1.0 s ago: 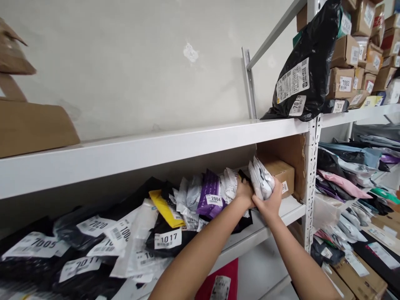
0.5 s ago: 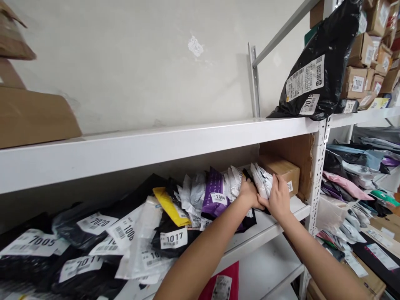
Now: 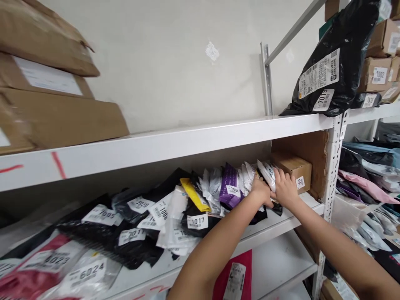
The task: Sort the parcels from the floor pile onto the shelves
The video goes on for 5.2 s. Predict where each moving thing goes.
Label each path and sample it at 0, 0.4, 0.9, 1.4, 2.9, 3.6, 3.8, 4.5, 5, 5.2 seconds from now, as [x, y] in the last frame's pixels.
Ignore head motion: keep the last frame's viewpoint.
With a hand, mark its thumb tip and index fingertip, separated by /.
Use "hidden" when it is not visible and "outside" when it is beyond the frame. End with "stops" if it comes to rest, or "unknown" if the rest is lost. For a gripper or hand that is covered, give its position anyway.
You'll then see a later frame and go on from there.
small white mailers bunch: [267, 175] [267, 177] [279, 185] stops
purple mailer: [231, 187] [231, 187] [230, 189] [232, 197] stops
yellow mailer: [195, 194] [195, 194] [195, 194] hidden [193, 192] [198, 199] [202, 199] [196, 214] [165, 220] [166, 227]
black mailer labeled 1017: [198, 221] [198, 221] [198, 221] [205, 218] [198, 221] [194, 220] [188, 220] [178, 229] [201, 239] [202, 237]
translucent white mailer: [177, 225] [177, 225] [176, 223] [183, 220] [166, 225] [170, 235] [167, 234] [155, 248] stops
black mailer with large white label 1006: [160, 212] [160, 212] [160, 212] [165, 215] [151, 215] [155, 193] stops
dark gray mailer labeled 7020: [136, 204] [136, 204] [136, 204] [136, 204] [115, 208] [124, 205] stops
black mailer labeled 3011: [134, 242] [134, 242] [134, 242] [134, 242] [115, 266] [129, 265] stops
left hand: [272, 208]/[271, 186] [270, 205]/[262, 174] [204, 228]/[158, 235] [210, 221]/[172, 224] [156, 222]/[159, 220] [183, 198]/[193, 190] [188, 191]/[196, 190] [188, 200]/[199, 199] [191, 201]/[202, 206] [188, 201]/[196, 208]
right hand: [270, 189]/[274, 171] [270, 193]/[271, 173] [224, 221]/[226, 191] unknown

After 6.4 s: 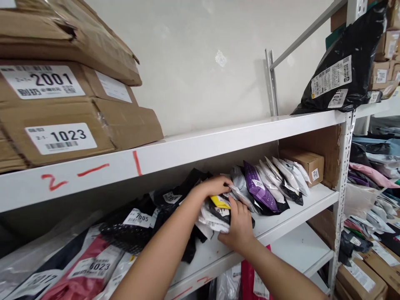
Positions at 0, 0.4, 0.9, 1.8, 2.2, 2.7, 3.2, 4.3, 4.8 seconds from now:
yellow mailer: [220, 202] [221, 192] [223, 187] [228, 192] stops
black mailer labeled 1017: [224, 213] [226, 206] [226, 201] [237, 215] stops
translucent white mailer: [213, 219] [216, 210] [215, 204] [214, 215] [219, 211] [226, 208] [217, 212] stops
black mailer with large white label 1006: [196, 187] [197, 210] [199, 215] [191, 213] [197, 203] [205, 209] [196, 212] [209, 220] [212, 217]
dark gray mailer labeled 7020: [169, 198] hidden hidden [170, 201] [172, 196] [173, 208] [155, 235] [181, 212] [176, 217]
black mailer labeled 3011: [189, 246] [189, 246] [189, 246] [189, 246] [189, 246] [189, 246] [175, 266] [183, 256] [181, 260]
left hand: [229, 187]/[234, 188] [201, 180]/[203, 182] unknown
right hand: [221, 236]/[228, 198] [221, 228]/[234, 196] [221, 219]/[233, 194] [187, 246]/[172, 237] [187, 241]/[180, 223] [195, 242]/[195, 214] [183, 235]/[163, 224] [200, 215]/[200, 208] [201, 213]/[200, 208]

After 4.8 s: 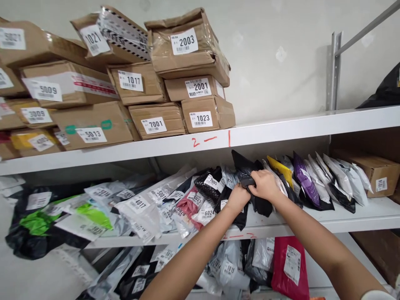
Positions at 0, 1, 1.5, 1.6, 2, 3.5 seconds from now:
black mailer with large white label 1006: [260, 190] [259, 189] [259, 193] [259, 194] [259, 193] [255, 181]
dark gray mailer labeled 7020: [241, 179] [237, 177] [236, 177] [235, 176] stops
right hand: [252, 184]/[252, 180] [252, 187]/[246, 172] [252, 188]/[241, 168] [253, 184]/[240, 166] [249, 195]/[234, 167] [244, 193]/[247, 193]

